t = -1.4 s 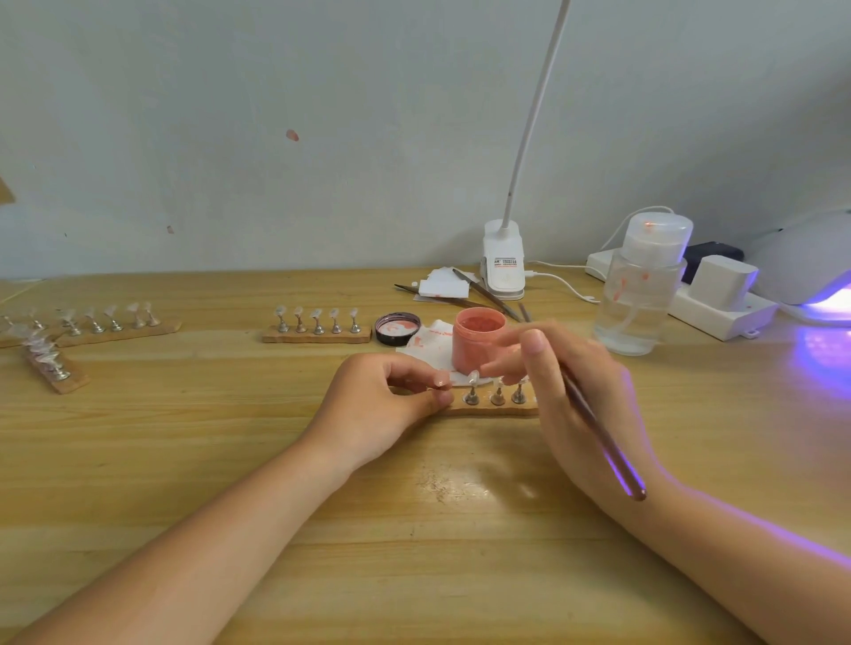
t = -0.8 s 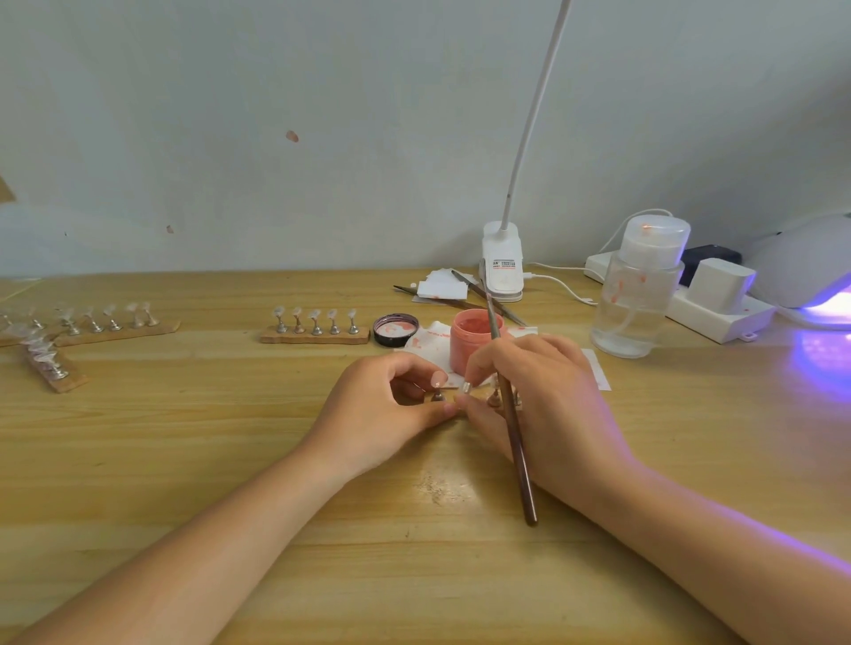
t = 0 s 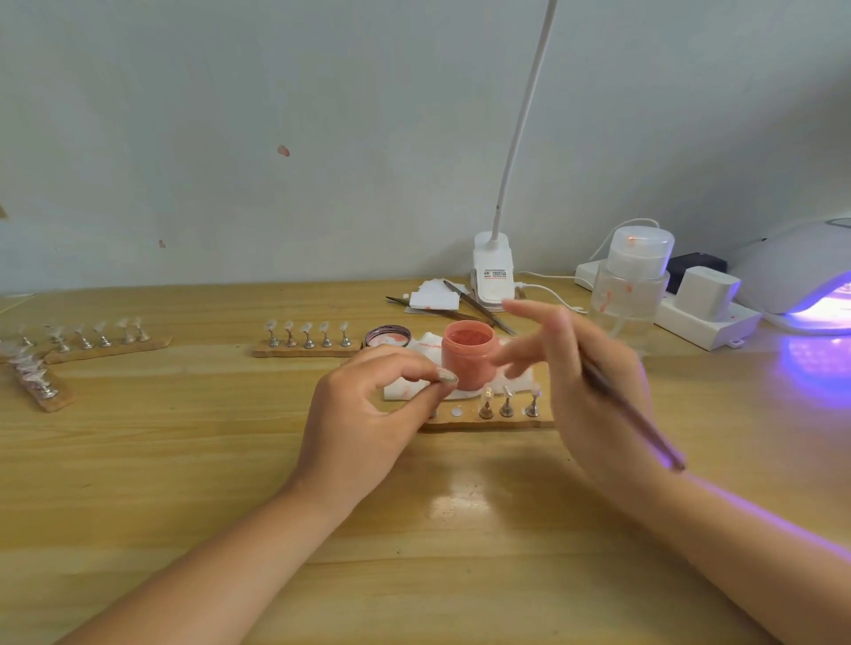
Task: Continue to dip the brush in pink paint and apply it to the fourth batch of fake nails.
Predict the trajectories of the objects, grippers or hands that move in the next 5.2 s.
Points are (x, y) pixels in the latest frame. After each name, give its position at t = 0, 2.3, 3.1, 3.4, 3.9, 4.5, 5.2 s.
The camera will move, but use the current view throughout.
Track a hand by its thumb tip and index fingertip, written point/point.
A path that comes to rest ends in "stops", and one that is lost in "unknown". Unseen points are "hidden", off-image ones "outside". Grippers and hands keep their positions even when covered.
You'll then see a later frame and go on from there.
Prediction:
brown-handled nail brush: (609, 392) hidden (596, 446) (593, 440) (600, 441) (595, 435) (600, 428)

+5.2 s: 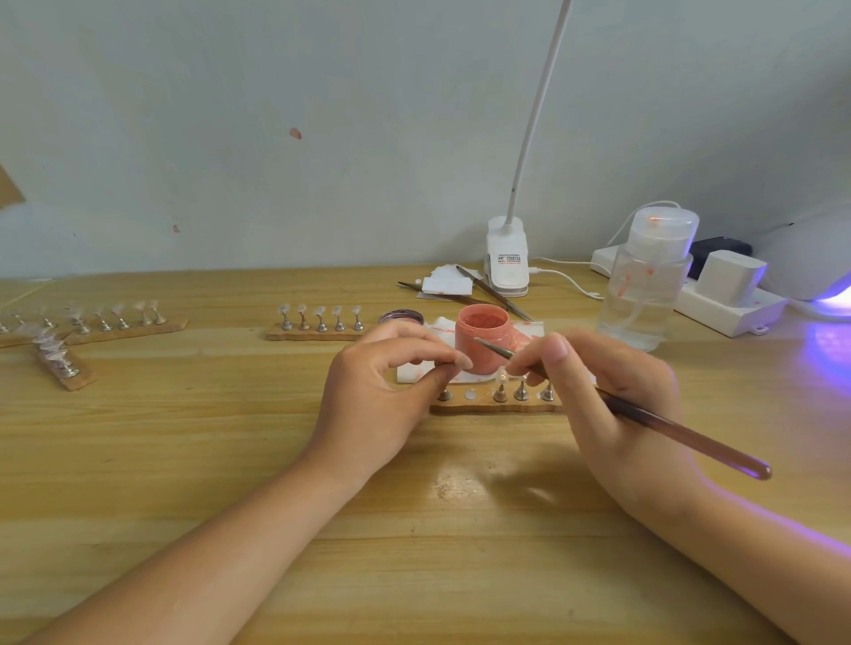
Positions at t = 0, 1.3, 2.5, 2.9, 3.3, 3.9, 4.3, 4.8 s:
brown-handled nail brush: (622, 407) (589, 414) (617, 421) (601, 435) (596, 445) (562, 398) (542, 404) (553, 396)
fake nail on metal stand: (461, 360) (453, 352) (454, 352) (457, 355) (459, 357) (468, 362) (478, 373) (487, 361)
left hand: (462, 365)/(472, 351) (462, 357)/(468, 349) (464, 354)/(473, 348) (460, 359)/(475, 345) (455, 364)/(467, 347) (486, 370)/(493, 353) (483, 381)/(493, 328) (508, 388)/(496, 345)
right hand: (544, 338)/(511, 360) (514, 355)/(495, 349) (542, 341)/(494, 378) (516, 352)/(488, 391) (513, 356)/(501, 395) (482, 365)/(482, 357) (463, 393)/(481, 361) (476, 374)/(489, 352)

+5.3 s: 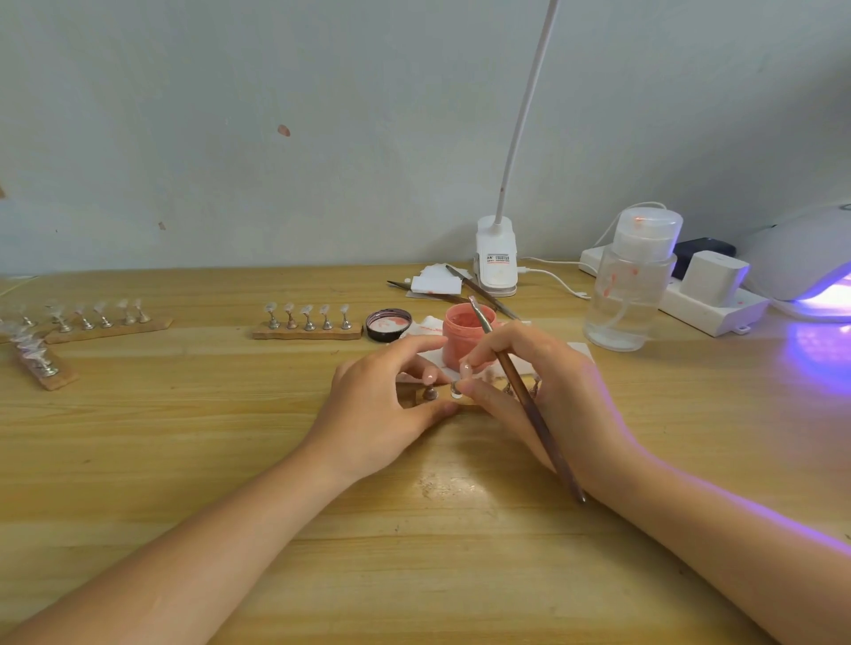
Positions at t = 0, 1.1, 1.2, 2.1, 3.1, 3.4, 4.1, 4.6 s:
brown-handled nail brush: (527, 402) (529, 412) (532, 407) (640, 321) (529, 247) (556, 248) (611, 366) (604, 409)
fake nail on metal stand: (486, 385) (486, 385) (486, 385) (423, 335) (408, 324) (415, 328) (431, 344) (445, 352)
left hand: (461, 405)/(462, 335) (460, 402)/(457, 341) (469, 399)/(464, 334) (426, 349)/(434, 340) (415, 338)/(420, 324) (420, 340)/(427, 329) (431, 356)/(443, 342) (441, 358)/(450, 345)
right hand: (450, 386)/(471, 364) (473, 400)/(480, 372) (469, 390)/(481, 365) (583, 263)/(520, 293) (471, 244)/(507, 276) (506, 238)/(532, 267) (515, 298)/(492, 309) (536, 329)/(484, 394)

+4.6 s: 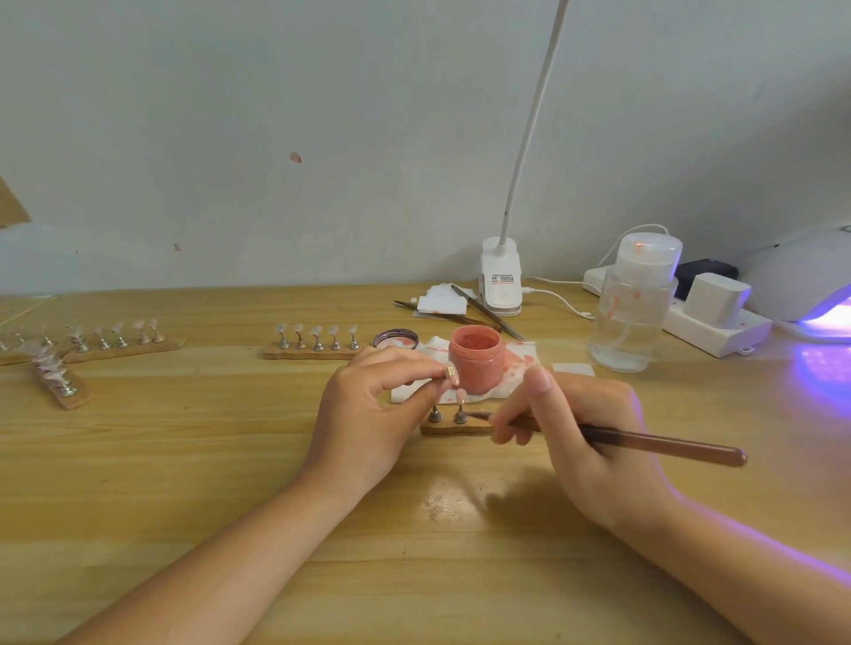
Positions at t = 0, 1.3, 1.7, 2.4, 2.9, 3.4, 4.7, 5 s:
brown-handled nail brush: (606, 436) (621, 428) (602, 420) (620, 421) (611, 423) (613, 421) (621, 421) (614, 421)
right hand: (539, 358)/(489, 419) (548, 353)/(498, 415) (532, 345)/(488, 403) (555, 351)/(499, 410) (532, 350)/(490, 413) (534, 350)/(493, 410) (543, 349)/(503, 414) (544, 353)/(505, 379)

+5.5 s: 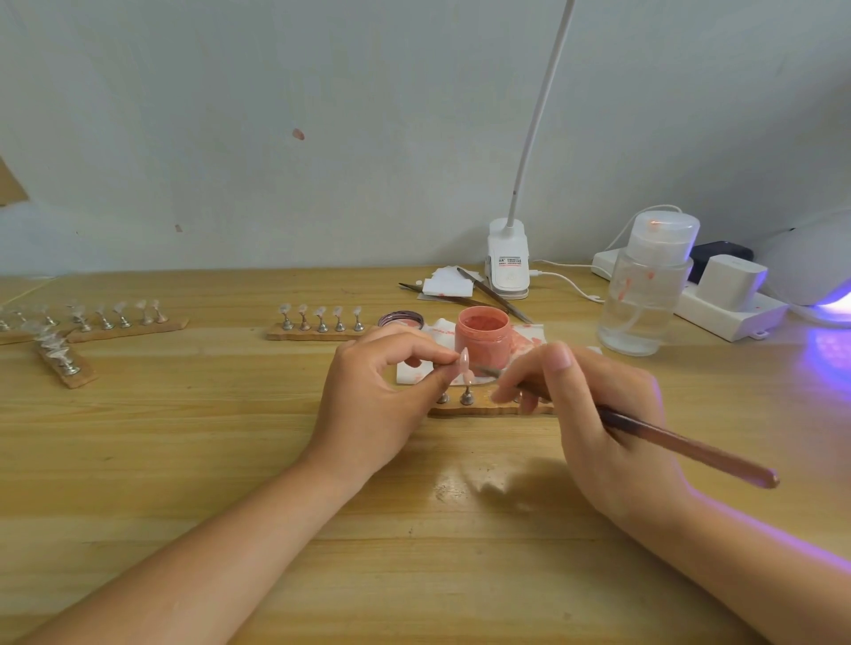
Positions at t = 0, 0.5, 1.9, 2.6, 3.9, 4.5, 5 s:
brown-handled nail brush: (622, 423) (629, 420) (604, 420) (613, 408) (580, 388) (565, 405) (566, 407)
fake nail on metal stand: (461, 359) (460, 357) (459, 357) (458, 359) (465, 361) (487, 362) (496, 386)
left hand: (461, 362)/(459, 357) (462, 363)/(468, 358) (456, 359)/(472, 341) (464, 364)/(477, 348) (477, 371)/(490, 351) (502, 395)/(500, 354) (477, 405)/(471, 351)
right hand: (546, 339)/(497, 391) (550, 341)/(499, 396) (536, 338)/(487, 390) (553, 331)/(496, 384) (464, 375)/(492, 328) (481, 371)/(491, 343) (490, 388)/(494, 361)

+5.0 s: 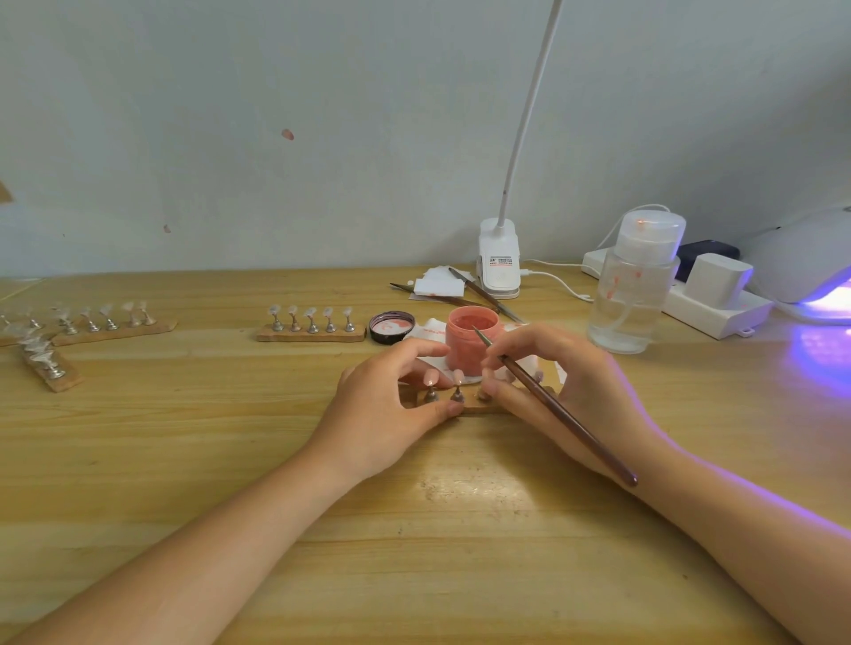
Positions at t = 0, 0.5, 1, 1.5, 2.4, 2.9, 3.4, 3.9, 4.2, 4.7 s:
brown-handled nail brush: (555, 406) (584, 394) (568, 405) (561, 411) (617, 368) (554, 244) (507, 265) (565, 250) (614, 241) (605, 402)
fake nail on metal stand: (506, 387) (506, 387) (509, 385) (515, 375) (464, 364) (445, 352) (439, 345) (440, 344) (440, 344) (447, 353)
left hand: (467, 404)/(460, 350) (464, 403)/(461, 356) (459, 403)/(459, 354) (468, 402)/(461, 351) (472, 371)/(471, 342) (444, 364)/(452, 360) stops
right hand: (480, 387)/(484, 360) (503, 381)/(510, 344) (502, 389)/(502, 362) (497, 381)/(506, 350) (515, 323)/(507, 323) (486, 244)/(497, 278) (444, 298)/(484, 306) (504, 252)/(530, 271) (539, 230)/(562, 255) (530, 328)/(492, 379)

